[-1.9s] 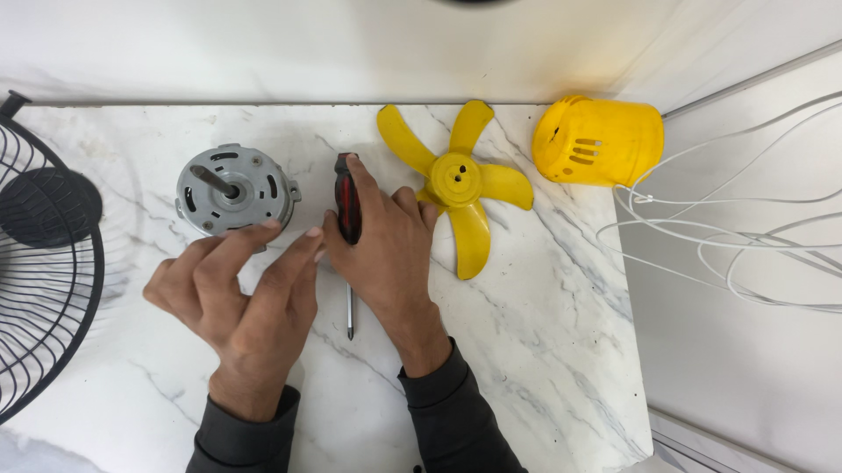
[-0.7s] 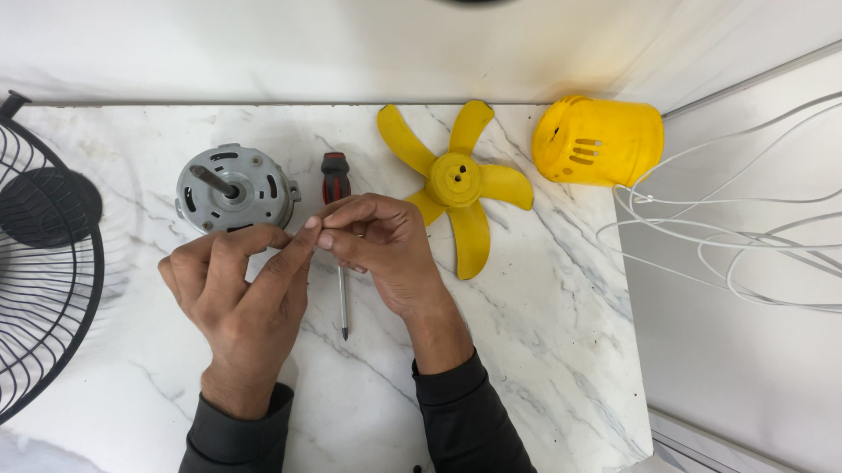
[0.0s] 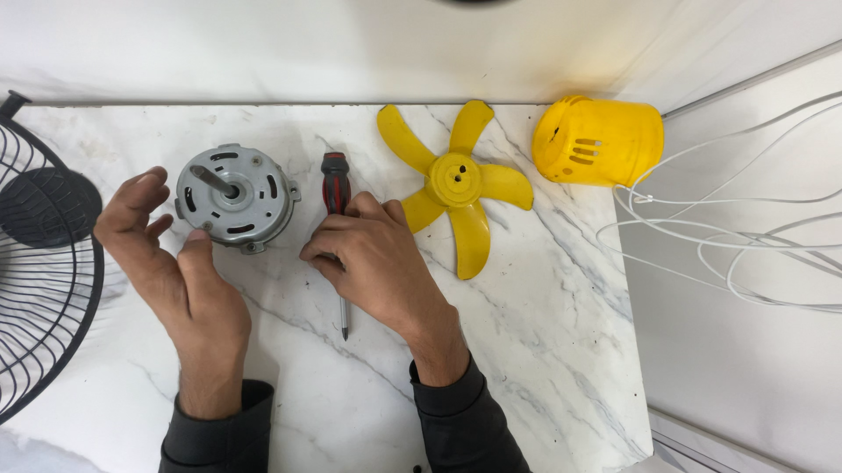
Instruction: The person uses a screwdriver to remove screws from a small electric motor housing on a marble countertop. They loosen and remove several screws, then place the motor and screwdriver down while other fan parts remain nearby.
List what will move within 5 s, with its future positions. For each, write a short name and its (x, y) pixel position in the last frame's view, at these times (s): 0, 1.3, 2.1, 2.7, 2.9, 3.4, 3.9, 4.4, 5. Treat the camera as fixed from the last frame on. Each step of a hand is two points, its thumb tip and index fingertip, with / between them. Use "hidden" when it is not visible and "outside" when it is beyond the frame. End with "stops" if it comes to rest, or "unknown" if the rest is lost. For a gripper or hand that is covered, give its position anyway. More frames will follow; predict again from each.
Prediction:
small metal screw: hidden (403, 293) (391, 281) (381, 271) (378, 271) (369, 270) (333, 243) (336, 213) (329, 200)
left hand: (202, 247)/(154, 197) (390, 302)/(384, 304) (387, 298)/(370, 302) (376, 292)/(378, 284) (372, 292)/(367, 286) (363, 281)/(362, 263) (329, 251)/(327, 241) (325, 250)/(295, 215) (284, 238)/(180, 168)
right hand: (311, 268)/(306, 261) (364, 213)/(366, 195) (354, 217)/(356, 199) (362, 213)/(362, 193) (363, 212)/(363, 194) (360, 216)/(357, 200) (330, 257)/(326, 235) (332, 224)/(337, 199) (327, 214)/(332, 196)

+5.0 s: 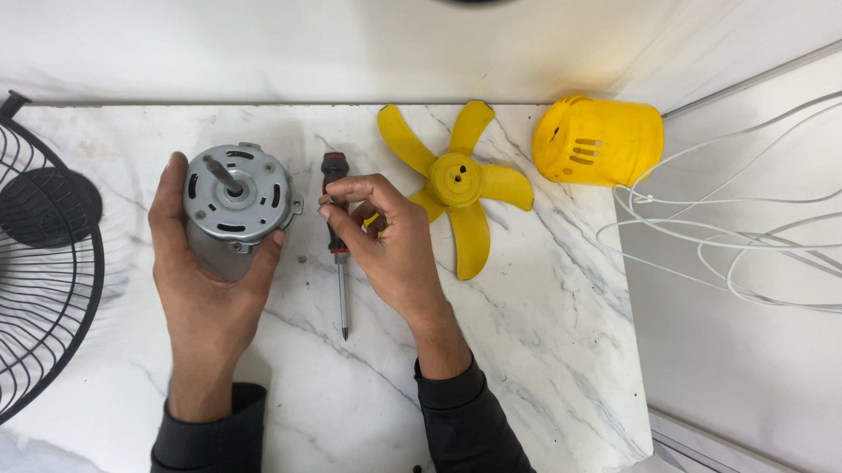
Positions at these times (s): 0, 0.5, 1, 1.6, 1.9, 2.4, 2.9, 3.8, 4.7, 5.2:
red and black screwdriver: (338, 230) (338, 230) (338, 230) (337, 215) (339, 221) (343, 206) (378, 170) (309, 198) (348, 209) (326, 218)
small metal screw: (325, 200) (308, 210) (300, 223) (272, 230) (272, 230) (272, 230) (272, 230) (272, 230) (272, 230) hidden
left hand: (280, 239)/(176, 169) (299, 234)/(194, 173) (295, 239)/(198, 161) (266, 238)/(163, 162) (260, 239)/(179, 172) (238, 240)/(209, 257) (246, 234)/(219, 248) (247, 236)/(214, 238) (252, 234)/(216, 240) (257, 236)/(224, 240)
right hand: (324, 214)/(329, 196) (312, 219)/(317, 208) (317, 225)/(305, 216) (323, 220)/(338, 178) (314, 230)/(343, 173) (334, 216)/(351, 179) (377, 187)/(412, 149) (299, 230)/(323, 198) (310, 237)/(335, 194) (285, 251)/(311, 210)

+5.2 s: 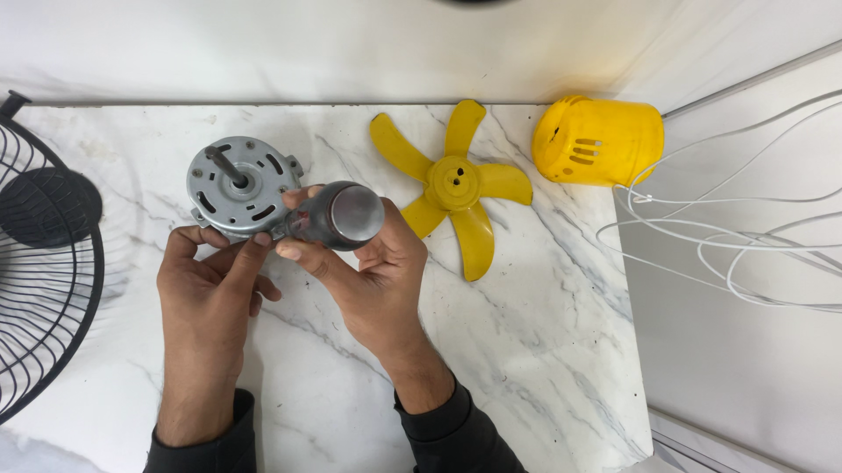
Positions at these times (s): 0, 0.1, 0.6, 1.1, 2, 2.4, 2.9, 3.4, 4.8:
red and black screwdriver: (329, 218) (329, 212) (305, 204) (307, 204) (321, 199) (328, 192) (335, 179) (333, 190) (326, 222)
left hand: (260, 236)/(228, 240) (261, 237)/(229, 239) (260, 236)/(231, 236) (261, 233)/(232, 236) (265, 235)/(239, 235) (266, 233)/(237, 233) (265, 231)/(239, 232) (267, 232)/(237, 232) (281, 245)/(260, 235)
right hand: (288, 250)/(314, 210) (289, 250)/(316, 204) (286, 245)/(290, 206) (288, 243)/(308, 205) (294, 238)/(322, 203) (296, 231)/(322, 190) (309, 229)/(335, 161) (295, 225)/(331, 152) (275, 234)/(302, 207)

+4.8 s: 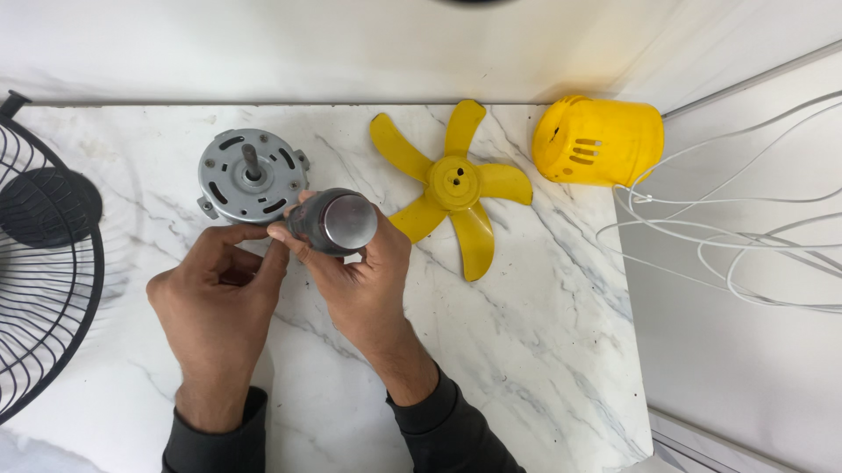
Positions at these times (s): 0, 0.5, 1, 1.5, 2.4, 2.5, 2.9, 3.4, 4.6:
red and black screwdriver: (326, 222) (321, 232) (278, 245) (310, 224) (310, 251) (305, 253) (245, 254) (291, 231) (312, 207)
left hand: (281, 245)/(260, 236) (279, 241)/(273, 250) (277, 251)/(272, 239) (277, 235)/(263, 231) (273, 245)/(267, 250) (272, 243)/(265, 257) (281, 234)/(265, 225) (296, 242)/(268, 237) (287, 242)/(267, 242)
right hand: (275, 234)/(302, 208) (270, 238)/(306, 212) (274, 248)/(288, 204) (269, 236)/(302, 217) (264, 247)/(289, 223) (260, 248)/(286, 227) (278, 239)/(280, 216) (291, 230)/(299, 216) (271, 227)/(304, 164)

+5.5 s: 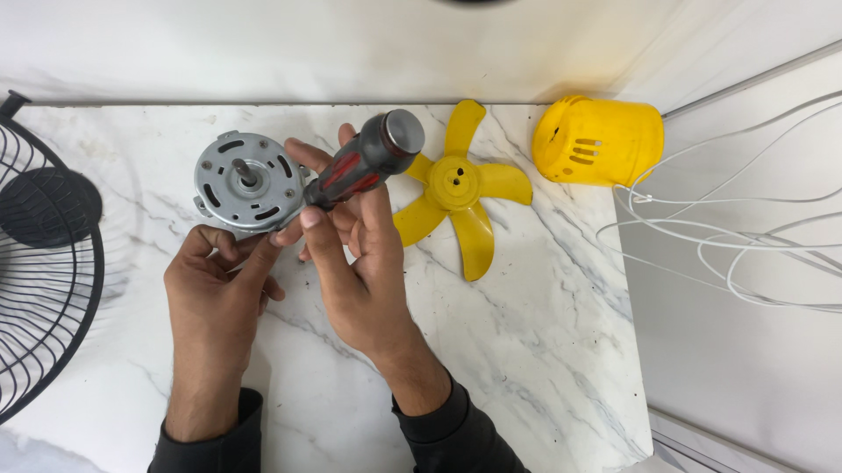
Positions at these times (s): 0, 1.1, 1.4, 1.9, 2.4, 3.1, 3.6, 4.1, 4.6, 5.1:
grey electric motor: (247, 183) (245, 182) (245, 182) (245, 181) (244, 180) (247, 176) (247, 173) (248, 172) (248, 167) (244, 165)
red and black screwdriver: (345, 172) (316, 190) (315, 187) (328, 174) (315, 183) (363, 214) (362, 207) (361, 198) (402, 189) (377, 181)
left hand: (274, 236)/(238, 255) (274, 239)/(252, 251) (273, 236)/(249, 251) (275, 236)/(254, 249) (276, 236)/(255, 249) (271, 235)/(250, 241) (265, 232)/(245, 235) (265, 231)/(244, 231) (256, 230)/(243, 223) (256, 229)/(242, 218)
right hand: (311, 216)/(349, 132) (288, 239)/(305, 197) (291, 237)/(310, 203) (300, 224)/(317, 189) (285, 233)/(306, 192) (293, 220)/(296, 186) (301, 227)/(312, 156) (293, 215)/(308, 161) (342, 189)/(351, 166) (340, 186)/(355, 163)

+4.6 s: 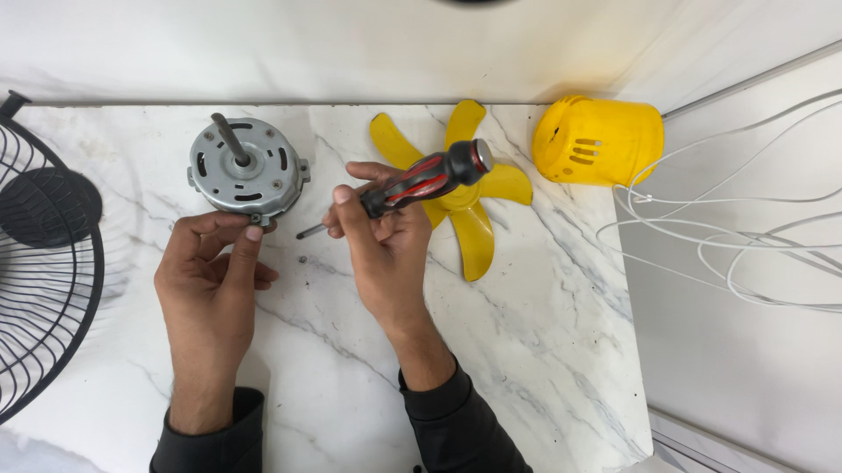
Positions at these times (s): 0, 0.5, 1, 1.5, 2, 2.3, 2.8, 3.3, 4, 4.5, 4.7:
grey electric motor: (246, 168) (242, 167) (236, 168) (225, 170) stops
red and black screwdriver: (400, 191) (375, 182) (344, 191) (348, 191) (339, 198) (338, 198) (336, 199) (333, 194) (334, 187) stops
small metal screw: (266, 221) (266, 221) (224, 220) (192, 211) (192, 216) (189, 218) (209, 236) (205, 248) (255, 245) (266, 230) (269, 231)
left hand: (254, 231)/(241, 224) (254, 230)/(240, 220) (241, 224)/(213, 227) (199, 220)/(184, 214) (199, 224)/(184, 224) (197, 219)/(179, 220) (213, 241)/(192, 243) (207, 241)/(190, 254) (254, 244)/(247, 239) (249, 232)/(212, 235) (260, 232)/(200, 226)
right hand: (340, 191)/(349, 168) (338, 188)/(353, 165) (329, 200)/(351, 173) (336, 203)/(353, 182) (328, 210)/(347, 190) (327, 210)/(348, 191) (323, 209)/(345, 197) (313, 204)/(325, 191) (263, 276)/(260, 241) (273, 249)/(260, 224) (274, 246)/(268, 225)

